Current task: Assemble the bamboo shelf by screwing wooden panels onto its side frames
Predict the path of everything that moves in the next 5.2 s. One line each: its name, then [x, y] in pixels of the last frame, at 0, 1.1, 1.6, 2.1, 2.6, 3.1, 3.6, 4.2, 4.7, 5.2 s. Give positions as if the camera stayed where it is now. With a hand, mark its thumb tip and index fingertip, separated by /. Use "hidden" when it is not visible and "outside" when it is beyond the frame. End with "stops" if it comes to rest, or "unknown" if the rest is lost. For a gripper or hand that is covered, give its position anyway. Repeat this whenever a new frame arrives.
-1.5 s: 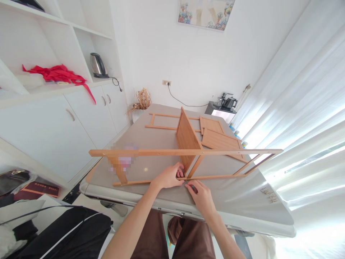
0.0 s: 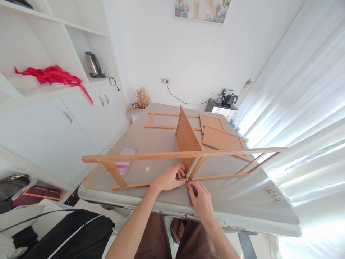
small metal hex key: [188, 183] [188, 182] [188, 183] [199, 187] [199, 188] [200, 191] [194, 188] [197, 189] [191, 185] [190, 184]
right hand: [191, 185]/[188, 186] [191, 185]/[188, 185] [190, 185]/[188, 186] [202, 192]/[199, 187] [200, 190]/[199, 192] [200, 193]/[201, 198] [197, 192]/[196, 193] [199, 190]/[198, 194] [195, 188]/[193, 189] [192, 186]/[190, 188]

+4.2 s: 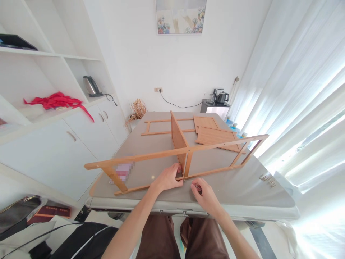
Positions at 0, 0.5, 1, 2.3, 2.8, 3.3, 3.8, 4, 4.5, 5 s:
small metal hex key: [192, 184] [187, 182] [186, 181] [194, 185] [194, 180] [186, 185] stops
right hand: [193, 185]/[193, 189] [190, 184]/[189, 185] [188, 183]/[186, 185] [198, 188]/[194, 187] [194, 183]/[196, 185] [189, 186]/[188, 189] [188, 186]/[188, 189] [187, 185]/[187, 189] [187, 185]/[187, 189] [187, 185]/[185, 187]

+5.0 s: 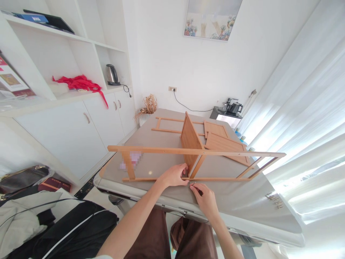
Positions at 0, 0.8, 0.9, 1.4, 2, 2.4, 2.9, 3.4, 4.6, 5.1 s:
bamboo side frame with attached shelf panel: [195, 152] [194, 152] [194, 152] [194, 152] [194, 152] [193, 152] [194, 152] [193, 151] [195, 139] [195, 134]
left hand: [187, 183]/[187, 174] [187, 182]/[186, 174] [187, 183]/[187, 173] [188, 182]/[187, 171] [188, 182]/[187, 171] [190, 177]/[188, 170] [189, 174]/[188, 170] [187, 182]/[188, 170] [191, 177]/[192, 166] [195, 175]/[193, 164]
right hand: [192, 186]/[190, 188] [192, 186]/[191, 189] [192, 186]/[191, 189] [192, 186]/[190, 188] [193, 186]/[193, 179] [193, 187]/[196, 188] [194, 187]/[194, 187] [194, 186]/[195, 185] [197, 186]/[195, 182] [195, 185]/[194, 180]

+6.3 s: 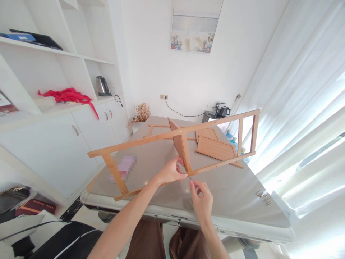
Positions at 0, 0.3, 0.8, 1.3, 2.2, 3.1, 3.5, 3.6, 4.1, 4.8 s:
small metal hex key: [191, 180] [190, 179] [196, 174] [194, 179] [197, 173] [193, 178] [190, 175] [192, 174] [197, 178] [189, 178]
right hand: [192, 183]/[191, 182] [191, 183]/[189, 181] [194, 178]/[195, 176] [195, 183]/[193, 183] [195, 177]/[195, 175] [194, 181]/[194, 178] [193, 179]/[192, 176] [194, 177]/[194, 176] [199, 181]/[200, 177] [192, 181]/[191, 177]

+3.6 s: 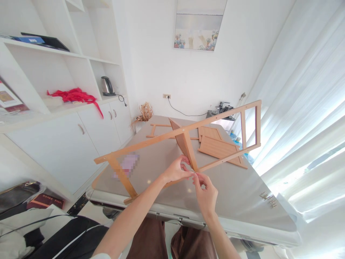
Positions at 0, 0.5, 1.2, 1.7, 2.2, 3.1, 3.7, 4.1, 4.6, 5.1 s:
left hand: [195, 174]/[190, 164] [194, 176]/[190, 166] [194, 174]/[190, 163] [195, 173]/[191, 164] [196, 168]/[191, 160] [197, 168]/[192, 161] [197, 168]/[192, 162] [198, 169]/[192, 161] stops
right hand: [196, 176]/[196, 176] [201, 181]/[202, 177] [194, 180]/[193, 177] [200, 173]/[205, 169] [199, 177]/[198, 178] [197, 179]/[196, 176] [200, 180]/[195, 176] [200, 180]/[196, 176] [200, 182]/[195, 177] [197, 177]/[202, 177]

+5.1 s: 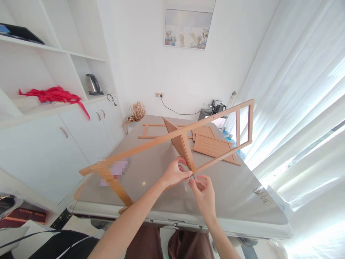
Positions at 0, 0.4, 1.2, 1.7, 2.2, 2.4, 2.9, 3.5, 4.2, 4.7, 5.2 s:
bamboo side frame with attached shelf panel: [181, 134] [183, 134] [184, 136] [183, 134] [183, 136] [183, 138] [182, 140] [177, 145] [172, 146] [170, 151] [172, 169]
small metal hex key: [194, 178] [196, 180] [195, 180] [195, 179] [194, 181] [193, 183] [191, 184] [185, 187] [180, 193] hidden hidden
left hand: [192, 172]/[187, 164] [194, 174]/[188, 166] [194, 176]/[187, 166] [193, 175]/[187, 166] [192, 177]/[186, 168] [191, 178]/[186, 169] [188, 181]/[183, 171] [183, 185]/[179, 175] [178, 193]/[174, 180] [168, 195]/[168, 183] [166, 204]/[168, 190]
right hand: [192, 179]/[197, 178] [199, 185]/[196, 182] [199, 185]/[196, 183] [199, 184]/[194, 183] [197, 185]/[194, 183] [195, 186]/[193, 183] [190, 186]/[189, 187] [186, 189]/[184, 194] [182, 199]/[179, 200] [227, 209]/[224, 209] [244, 204]/[242, 206]

